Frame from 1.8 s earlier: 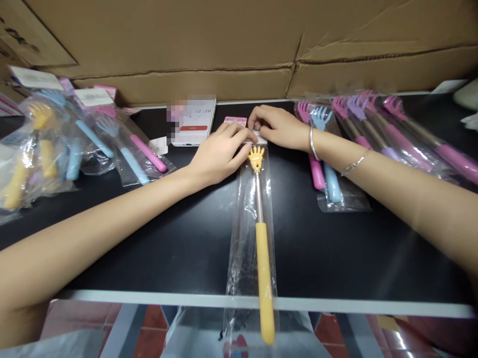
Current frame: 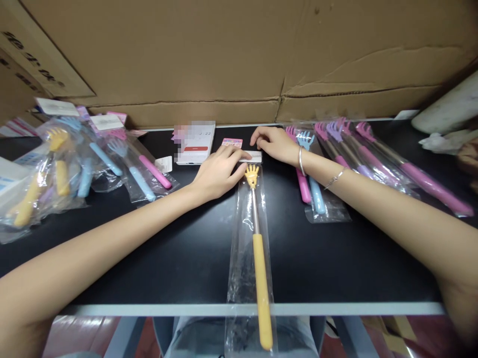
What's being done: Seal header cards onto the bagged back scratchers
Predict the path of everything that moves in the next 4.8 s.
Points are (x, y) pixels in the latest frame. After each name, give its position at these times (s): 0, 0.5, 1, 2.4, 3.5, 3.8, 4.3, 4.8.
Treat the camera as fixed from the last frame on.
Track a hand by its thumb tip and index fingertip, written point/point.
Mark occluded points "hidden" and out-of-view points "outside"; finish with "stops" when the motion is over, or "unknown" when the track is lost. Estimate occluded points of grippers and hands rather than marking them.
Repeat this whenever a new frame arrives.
yellow back scratcher in clear bag with header card: (257, 235) (257, 234) (254, 230) (244, 228) (248, 226) stops
right hand: (259, 142)/(250, 145) (257, 156)/(249, 151) (255, 153)/(246, 151) (251, 145)/(248, 131) (266, 143)/(259, 140) (268, 139)/(259, 142) stops

